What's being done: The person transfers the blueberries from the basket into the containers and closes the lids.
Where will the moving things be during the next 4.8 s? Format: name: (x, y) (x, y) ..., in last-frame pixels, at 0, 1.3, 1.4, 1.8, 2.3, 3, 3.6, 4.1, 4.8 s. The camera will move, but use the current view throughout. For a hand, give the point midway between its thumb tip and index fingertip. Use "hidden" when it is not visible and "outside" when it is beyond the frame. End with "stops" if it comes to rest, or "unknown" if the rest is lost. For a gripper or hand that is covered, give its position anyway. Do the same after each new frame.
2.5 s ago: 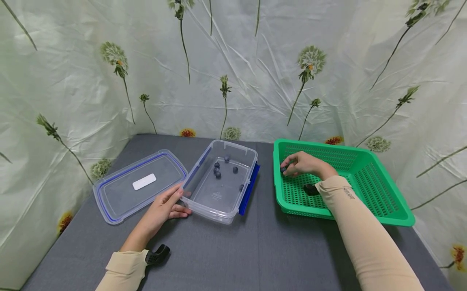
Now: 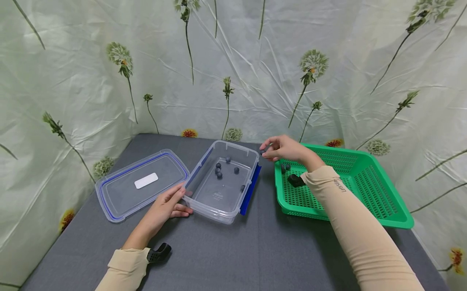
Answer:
blueberry: (261, 152) (237, 159) (237, 159) (234, 161) (228, 165) (223, 173) stops
right hand: (261, 154) (236, 161) (236, 162) (232, 163) (227, 165) (233, 160) (243, 155) (255, 151) (275, 150)

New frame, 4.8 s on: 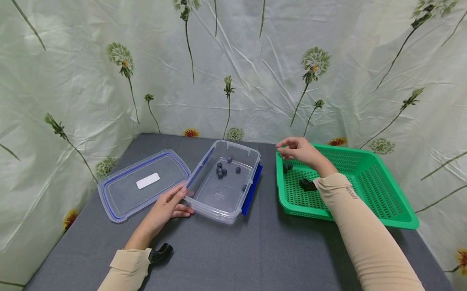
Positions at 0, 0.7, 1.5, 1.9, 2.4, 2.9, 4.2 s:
blueberry: (290, 167) (290, 167) (290, 167) (289, 169) (286, 167) (286, 166) (280, 153)
right hand: (277, 149) (287, 162) (286, 168) (285, 168) (286, 169) (287, 167) (279, 154)

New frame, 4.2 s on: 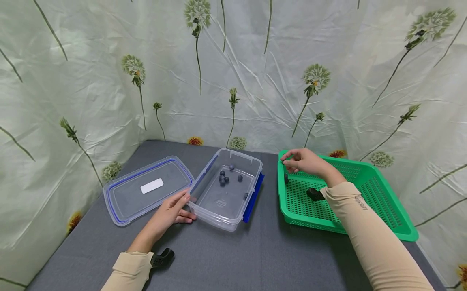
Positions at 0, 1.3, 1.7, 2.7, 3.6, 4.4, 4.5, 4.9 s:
blueberry: (282, 161) (278, 156) (265, 156) (233, 168) (230, 183) stops
right hand: (281, 163) (276, 158) (263, 158) (232, 170) (226, 175) (231, 170) (233, 169) (238, 166)

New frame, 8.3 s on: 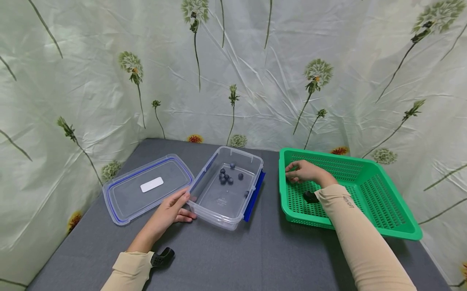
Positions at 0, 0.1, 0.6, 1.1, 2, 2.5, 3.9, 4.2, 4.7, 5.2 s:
blueberry: (288, 179) (288, 179) (288, 178) (288, 178) (287, 176) (288, 173) (276, 155) (270, 156) (256, 158) (243, 162)
right hand: (284, 175) (284, 175) (285, 177) (286, 179) (286, 178) (289, 172) (275, 157) (269, 156) (257, 158) (244, 162)

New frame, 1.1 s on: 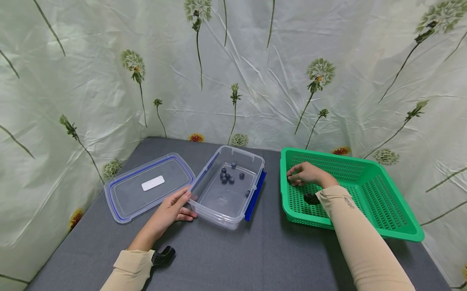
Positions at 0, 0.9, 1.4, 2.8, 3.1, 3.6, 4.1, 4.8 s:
blueberry: (289, 178) (289, 175) (290, 173) (278, 155) (272, 155) (258, 158) (245, 161) (229, 167)
right hand: (287, 179) (288, 178) (290, 172) (276, 156) (271, 155) (258, 157) (246, 161) (232, 167)

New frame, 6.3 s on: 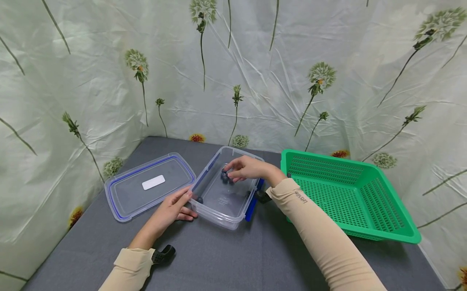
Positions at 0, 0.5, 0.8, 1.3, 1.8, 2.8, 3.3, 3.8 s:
right hand: (225, 174) (229, 172) (233, 169) (241, 163) (253, 160) (273, 154) (280, 156) (286, 161)

